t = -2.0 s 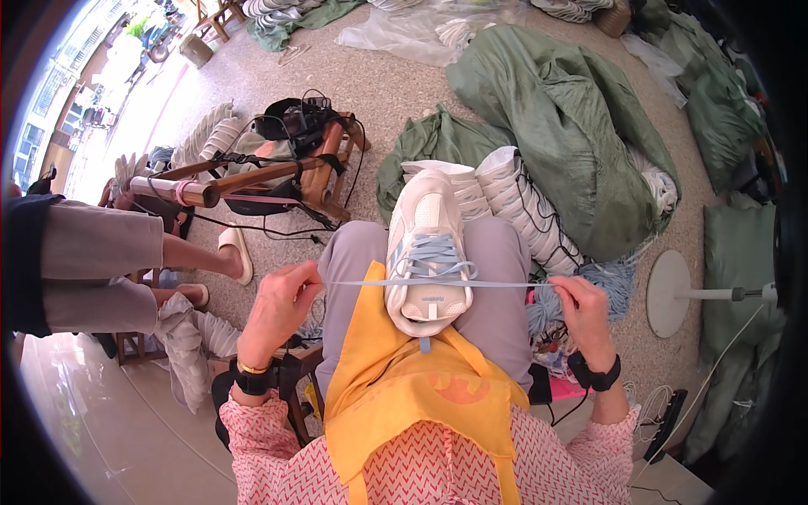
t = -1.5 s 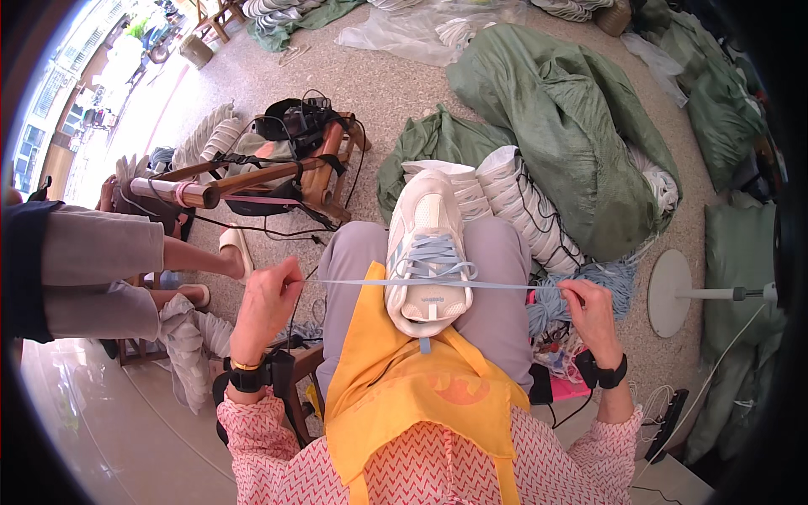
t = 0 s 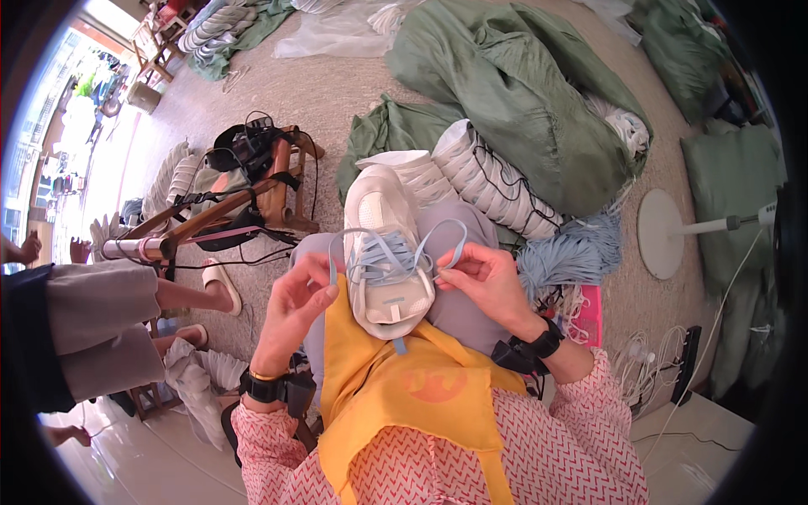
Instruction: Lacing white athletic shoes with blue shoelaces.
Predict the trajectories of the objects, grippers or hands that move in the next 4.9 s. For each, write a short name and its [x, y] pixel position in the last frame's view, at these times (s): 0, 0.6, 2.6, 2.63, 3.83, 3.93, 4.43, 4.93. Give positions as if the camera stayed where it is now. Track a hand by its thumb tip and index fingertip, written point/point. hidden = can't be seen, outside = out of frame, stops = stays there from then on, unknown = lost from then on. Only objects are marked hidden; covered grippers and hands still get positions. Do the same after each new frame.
left hand: [338, 291]/[329, 292] [344, 292]/[337, 293] [369, 300]/[359, 294] [369, 300]/[358, 293] [368, 299]/[357, 292] [367, 299]/[357, 291] [352, 292]/[352, 287] [382, 327]/[365, 323]
right hand: [445, 272]/[440, 263] [436, 276]/[435, 268] [443, 292]/[432, 279] [443, 292]/[433, 280] [409, 312]/[411, 307] [428, 324]/[432, 321] [449, 297]/[454, 287] [434, 288]/[444, 281]

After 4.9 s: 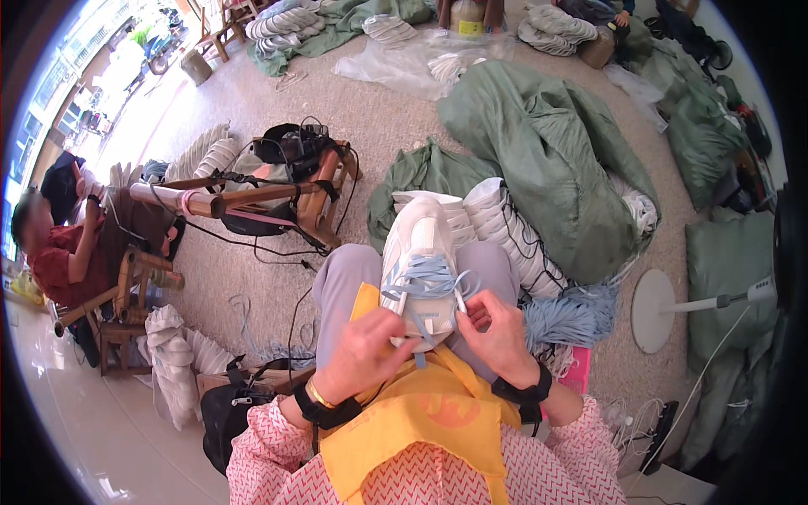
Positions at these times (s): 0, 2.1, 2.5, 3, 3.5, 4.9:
white athletic shoe upper: [420, 268] [417, 262] [422, 258] [416, 329] [419, 334] [400, 335]
blue shoelace: [427, 278] [402, 243] [419, 247] hidden hidden hidden
white athletic shoe upper: hidden [600, 229] [520, 248] [426, 263] stops
left hand: [409, 337]/[396, 329] [409, 323]/[400, 304] [432, 331]/[434, 310] [378, 293]/[371, 285] [398, 304]/[391, 286] [386, 302]/[377, 287]
right hand: [459, 312]/[469, 308] [657, 258]/[640, 253] [556, 283]/[555, 266] [442, 340]/[445, 320] [455, 309]/[467, 286] [526, 337]/[526, 334]

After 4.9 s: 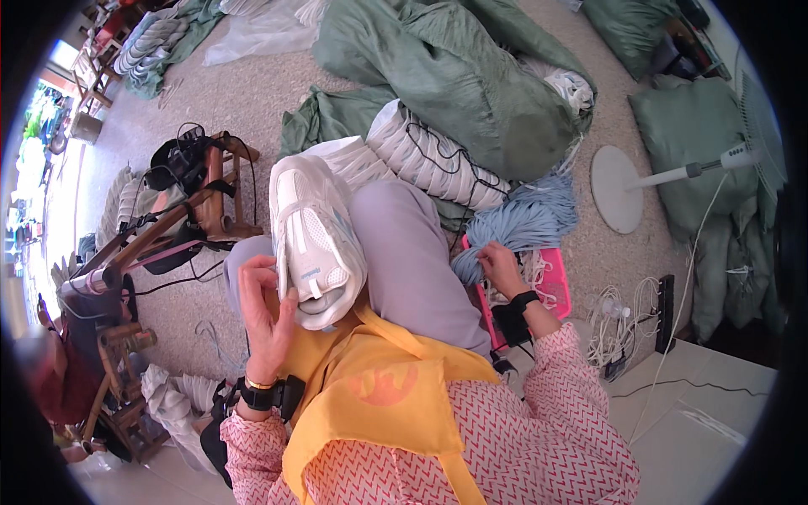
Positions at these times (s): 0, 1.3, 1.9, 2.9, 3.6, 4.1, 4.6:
blue shoelace: hidden [317, 293] [364, 295] [278, 308] [328, 254] [357, 207] [324, 217]
left hand: [293, 293]/[278, 281] [319, 312]/[320, 312] [227, 296]/[240, 319] [102, 269]/[128, 268] [293, 262]/[297, 288] [312, 268]/[304, 283] [454, 302]/[422, 272]
right hand: [482, 258]/[481, 255] [332, 279]/[331, 265] [462, 262]/[450, 232] [491, 240]/[489, 227] [354, 239]/[347, 244] [438, 140]/[428, 151] [341, 125]/[327, 146]

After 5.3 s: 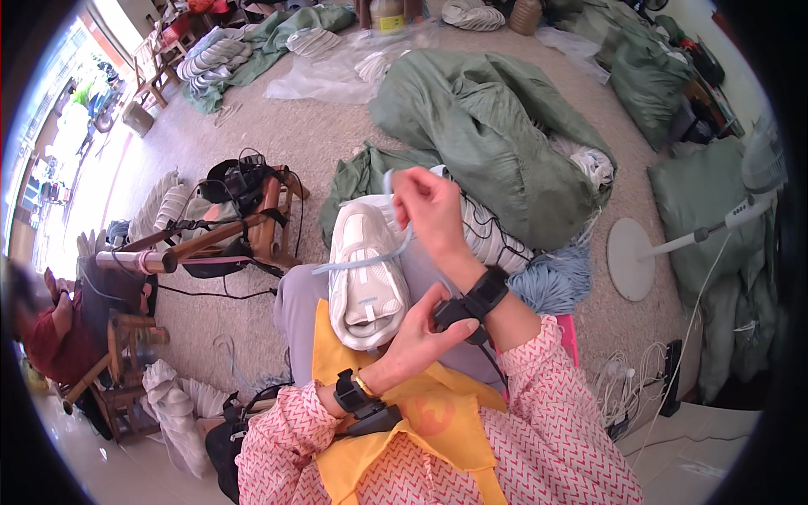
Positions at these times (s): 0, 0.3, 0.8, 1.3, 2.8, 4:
blue shoelace: [379, 259] [387, 257] [396, 252] [420, 260] [392, 277] [395, 280]
left hand: [474, 321]/[460, 306] [481, 328]/[461, 307] [467, 324]/[447, 311] [338, 280]/[331, 296] [368, 274]/[363, 278] [364, 291]/[353, 290]
right hand: [395, 179]/[389, 186] [413, 187]/[407, 196] [419, 196]/[414, 202] [548, 214]/[542, 216] [419, 275]/[420, 267] [391, 285]/[395, 277]

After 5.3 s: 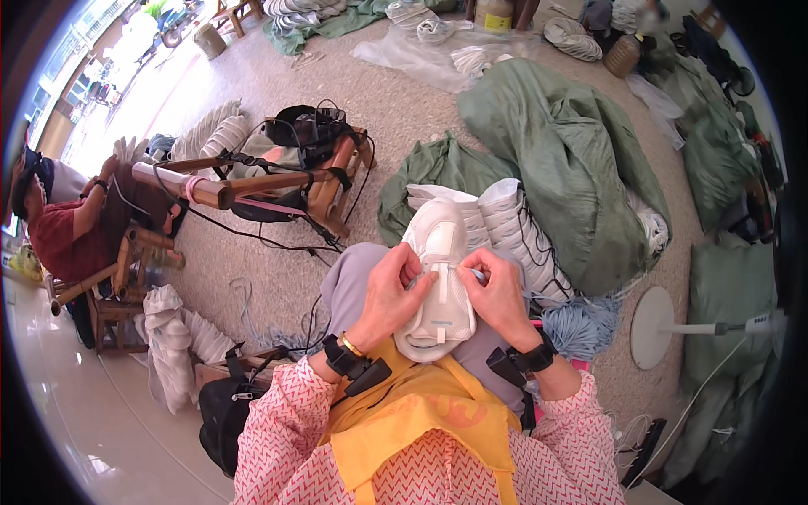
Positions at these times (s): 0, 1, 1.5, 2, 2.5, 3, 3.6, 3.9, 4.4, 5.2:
blue shoelace: [477, 274] [476, 272] [476, 273] [476, 269] [467, 264] [461, 265] [457, 263] [432, 263] stops
left hand: [433, 274]/[414, 272] [433, 276]/[415, 272] [434, 276]/[417, 273] [435, 275]/[418, 272] [433, 273]/[418, 269] [431, 273]/[422, 263] [427, 258]/[423, 256] [370, 253]/[368, 252] [400, 271]/[402, 256] [392, 267]/[395, 262]
right hand: [459, 267]/[465, 267] [460, 269]/[464, 271] [460, 269]/[466, 271] [457, 267]/[461, 271] [450, 267]/[456, 266] [453, 265]/[457, 262] [461, 269]/[464, 258] [470, 275]/[470, 264] [474, 278]/[472, 266] [493, 287]/[492, 276]

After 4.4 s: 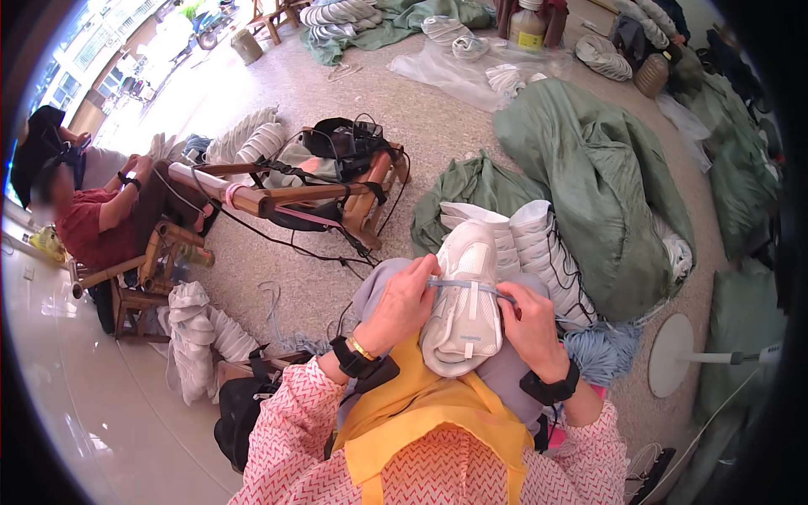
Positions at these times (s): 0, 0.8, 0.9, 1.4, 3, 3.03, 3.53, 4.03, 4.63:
left hand: [433, 288]/[436, 274] [426, 284]/[429, 279] [422, 281]/[425, 278] [329, 255]/[325, 255] [109, 257]/[110, 257] [110, 258]/[110, 258] [203, 280]/[202, 284] [195, 263]/[193, 268] [216, 236]/[214, 243]
right hand: [504, 300]/[502, 287] [521, 309]/[520, 298] [523, 310]/[522, 299] [576, 309]/[572, 302] [685, 340]/[682, 332] [687, 341]/[684, 334] [686, 365]/[687, 364] [682, 383]/[685, 380] [640, 342]/[636, 351]

